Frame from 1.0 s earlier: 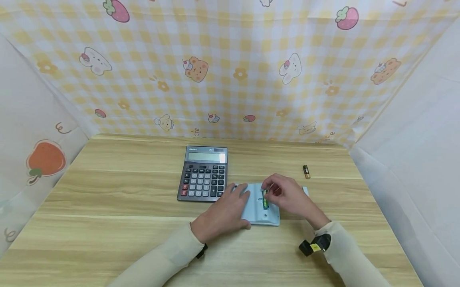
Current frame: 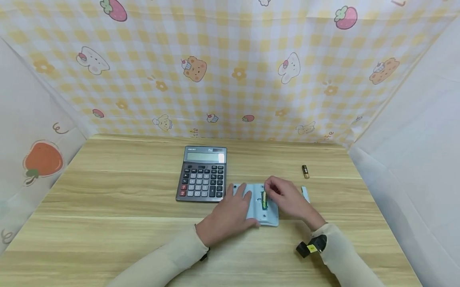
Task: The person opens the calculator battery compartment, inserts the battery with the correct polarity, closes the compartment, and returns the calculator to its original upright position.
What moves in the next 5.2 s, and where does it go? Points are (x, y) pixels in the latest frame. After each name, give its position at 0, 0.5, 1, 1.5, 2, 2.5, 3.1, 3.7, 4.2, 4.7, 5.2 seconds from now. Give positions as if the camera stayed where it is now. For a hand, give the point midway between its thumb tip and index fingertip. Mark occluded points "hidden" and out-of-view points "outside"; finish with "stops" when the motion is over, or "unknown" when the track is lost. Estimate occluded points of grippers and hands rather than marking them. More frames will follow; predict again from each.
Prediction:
right hand: (264, 191) (262, 192) (263, 194) (263, 194) (263, 195) (263, 195) (263, 199) (264, 201) (275, 192) (296, 192) (302, 194)

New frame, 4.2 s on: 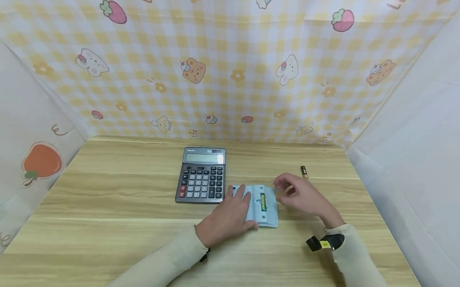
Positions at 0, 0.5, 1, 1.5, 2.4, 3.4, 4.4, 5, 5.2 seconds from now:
light blue battery cover: (304, 195) (304, 195) (304, 195) (304, 195) (300, 195) (285, 196) (273, 199) (271, 200) (269, 200)
right hand: (274, 193) (295, 193) (301, 195) (300, 196) (296, 197) (281, 199) (271, 200) (266, 201) (265, 202)

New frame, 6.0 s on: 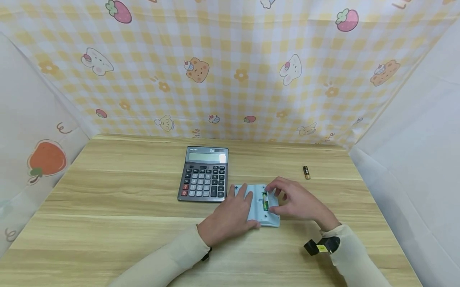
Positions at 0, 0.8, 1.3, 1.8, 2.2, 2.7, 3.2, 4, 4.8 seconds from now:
light blue calculator: (256, 205) (255, 205) (256, 205) (255, 205) (256, 205) (256, 205) (256, 205) (256, 205) (264, 198)
left hand: (254, 210) (254, 210) (254, 210) (254, 210) (254, 210) (252, 211) (244, 215) (242, 214) (251, 210)
right hand: (266, 202) (262, 203) (262, 203) (263, 204) (265, 205) (265, 204) (273, 188) (271, 189) (277, 181)

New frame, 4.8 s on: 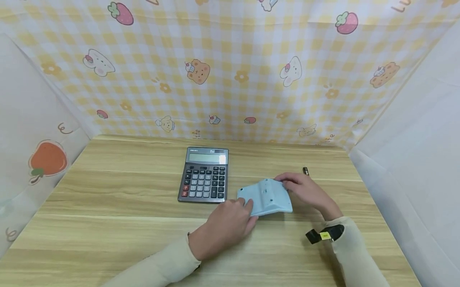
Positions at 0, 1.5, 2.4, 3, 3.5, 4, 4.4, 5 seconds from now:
light blue calculator: (264, 199) (264, 185) (266, 185) (265, 185) (264, 185) (265, 185) (265, 184) (266, 180)
left hand: (251, 210) (243, 186) (248, 196) (249, 198) (249, 198) (252, 203) (253, 203) (253, 197)
right hand: (277, 182) (286, 168) (282, 166) (279, 167) (277, 167) (277, 175) (278, 176) (278, 171)

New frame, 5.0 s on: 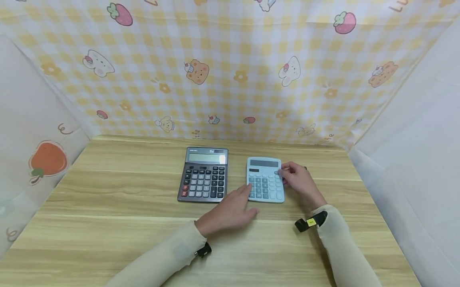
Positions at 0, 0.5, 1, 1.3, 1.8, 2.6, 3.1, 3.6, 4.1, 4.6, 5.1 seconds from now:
right hand: (278, 171) (278, 167) (278, 167) (278, 167) (278, 166) (281, 166) (283, 164) (261, 162) (239, 158) (229, 153) (224, 152)

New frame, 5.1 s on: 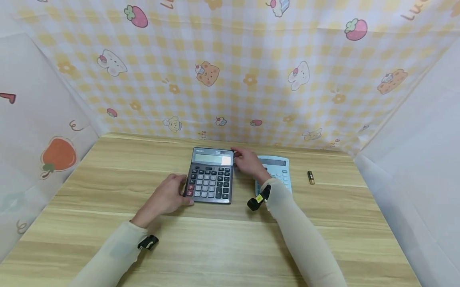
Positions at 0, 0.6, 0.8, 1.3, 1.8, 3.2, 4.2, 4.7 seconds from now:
dark gray calculator: (210, 175) (211, 176) (212, 178) (214, 180) (217, 180) (237, 192) (248, 208) (247, 220)
left hand: (186, 191) (186, 190) (187, 192) (190, 197) (191, 200) (211, 209) (218, 224) (216, 231)
right hand: (230, 153) (231, 154) (231, 156) (232, 158) (239, 156) (271, 167) (278, 190) (274, 203)

